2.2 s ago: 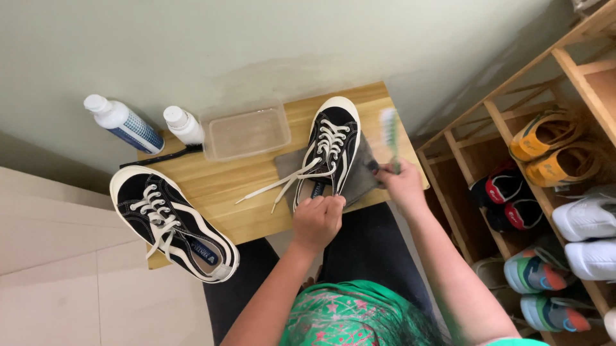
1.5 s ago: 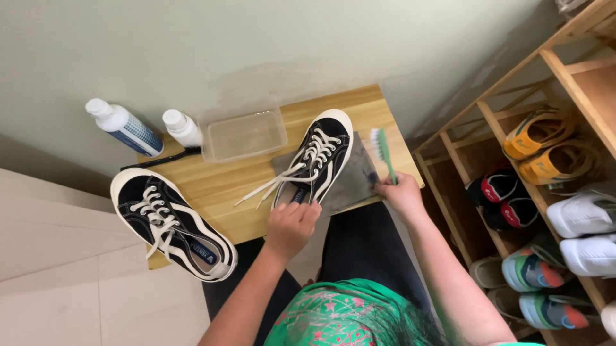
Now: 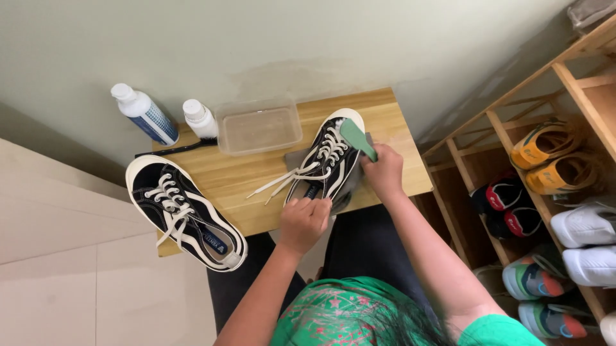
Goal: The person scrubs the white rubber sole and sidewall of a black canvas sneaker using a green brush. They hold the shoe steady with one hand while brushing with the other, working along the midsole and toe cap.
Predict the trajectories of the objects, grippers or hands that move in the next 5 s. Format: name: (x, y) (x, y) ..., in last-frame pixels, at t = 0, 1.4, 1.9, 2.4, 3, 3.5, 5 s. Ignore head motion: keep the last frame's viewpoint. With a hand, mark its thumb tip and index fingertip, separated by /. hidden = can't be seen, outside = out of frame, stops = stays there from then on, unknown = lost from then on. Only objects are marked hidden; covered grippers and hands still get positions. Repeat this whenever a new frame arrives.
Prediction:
green scrub brush: (357, 139) (343, 149) (398, 131) (404, 140) (390, 138) (418, 159) (268, 132)
left hand: (324, 202)/(324, 209) (323, 200)/(323, 208) (323, 201)/(323, 208) (322, 201)/(323, 210) (324, 201)/(323, 205) (300, 182)/(290, 188) (308, 186)/(304, 193)
right hand: (364, 157)/(368, 158) (349, 169)/(352, 169) (363, 159)/(381, 166) (381, 164)/(383, 170) (379, 169)/(380, 171) (404, 181)/(410, 195) (283, 133)/(285, 134)

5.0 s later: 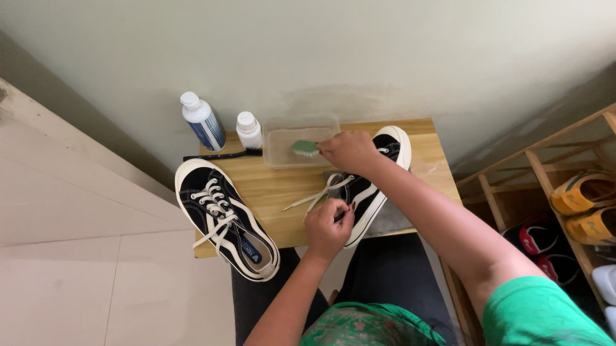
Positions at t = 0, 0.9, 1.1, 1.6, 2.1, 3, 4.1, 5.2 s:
black canvas sneaker with white sole: (369, 186) (361, 182) (364, 180) (366, 174) (372, 175) stops
green scrub brush: (311, 148) (390, 175) (403, 210) (388, 217) (391, 220) (394, 222) (392, 225) (381, 233)
left hand: (349, 206)/(346, 212) (335, 201)/(330, 202) (337, 195)/(329, 199) (339, 193)/(334, 193) (352, 197)/(349, 196) (352, 198)/(354, 196) (361, 209)/(365, 196) (357, 208)/(363, 192)
right hand: (326, 151)/(327, 152) (412, 195)/(408, 179) (417, 232)/(414, 221) (400, 229)/(401, 223) (404, 232)/(402, 228) (404, 233)/(404, 238) (403, 239)/(404, 233) (395, 240)/(394, 237)

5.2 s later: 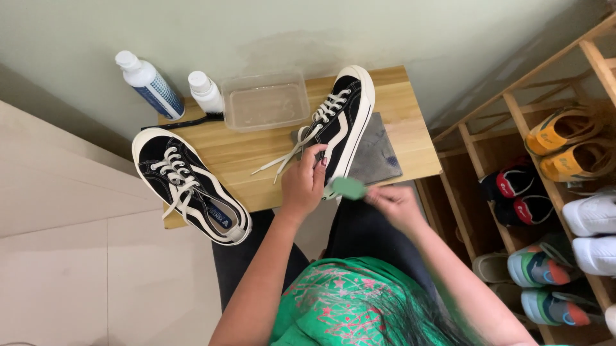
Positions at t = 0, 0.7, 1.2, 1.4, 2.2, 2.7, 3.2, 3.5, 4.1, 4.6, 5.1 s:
green scrub brush: (352, 189) (358, 177) (362, 171) (351, 191) (336, 194) (343, 201) (355, 192) (356, 188) (358, 185) (358, 180) (354, 180)
left hand: (321, 164)/(327, 147) (320, 163)/(325, 145) (316, 161)/(322, 144) (314, 160)/(319, 145) (315, 160)/(317, 137) (319, 166)/(324, 138) (318, 167)/(324, 138) (321, 167)/(326, 138) (315, 166)/(321, 137) stops
right hand: (366, 194)/(365, 192) (372, 181)/(370, 180) (376, 179)/(374, 179) (362, 195)/(360, 189) (352, 201)/(352, 196) (361, 202)/(362, 199) (376, 189)/(376, 187) (378, 185)/(376, 182) (378, 180)/(376, 178) (378, 176)/(375, 172) (377, 177)/(373, 174)

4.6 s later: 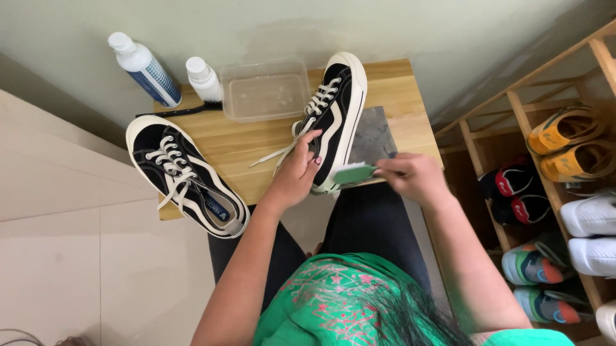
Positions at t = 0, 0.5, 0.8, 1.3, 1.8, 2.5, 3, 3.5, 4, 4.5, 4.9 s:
black canvas sneaker with white sole: (333, 118) (333, 116) (331, 118) (327, 126) (336, 138) (337, 137) (342, 138) (345, 139) stops
green scrub brush: (358, 174) (354, 173) (360, 152) (348, 178) (345, 178) (354, 177) (355, 184) (348, 200) (367, 170) (376, 163) (378, 157)
left hand: (316, 158)/(321, 129) (315, 160)/(321, 131) (315, 159)/(315, 129) (309, 164)/(305, 153) (306, 171)/(303, 167) (306, 164)/(308, 159) (311, 166)/(314, 159) (313, 169)/(317, 150) (312, 168)/(315, 150) (315, 160)/(314, 137) (313, 169)/(317, 146)
right hand: (379, 170)/(376, 165) (377, 171)/(373, 167) (375, 161)/(374, 158) (364, 181)/(363, 178) (360, 183)/(361, 178) (368, 182)/(368, 179) (365, 191)/(365, 186) (368, 207)/(365, 203) (380, 180)/(380, 175) (389, 175)/(388, 173) (389, 169)/(389, 165)

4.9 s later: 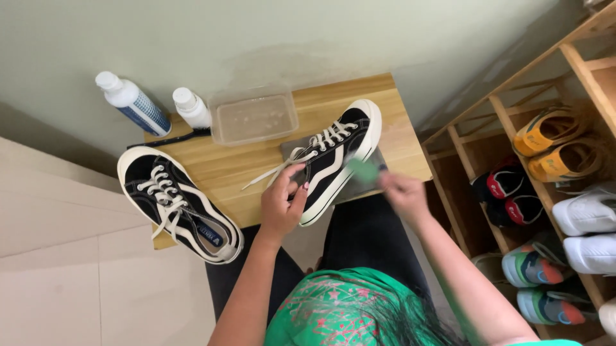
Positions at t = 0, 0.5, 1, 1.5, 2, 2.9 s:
green scrub brush: (367, 171) (369, 162) (374, 163) (378, 172) (377, 171) (388, 148)
left hand: (302, 189)/(305, 166) (299, 184)/(306, 167) (304, 186)/(310, 173) (315, 195)/(323, 183) (313, 192)/(319, 182) (307, 187)/(312, 177)
right hand: (379, 182)/(378, 179) (377, 172)/(374, 170) (386, 173)/(383, 174) (392, 179)/(389, 185) (392, 178)/(390, 179) (396, 160)/(393, 156)

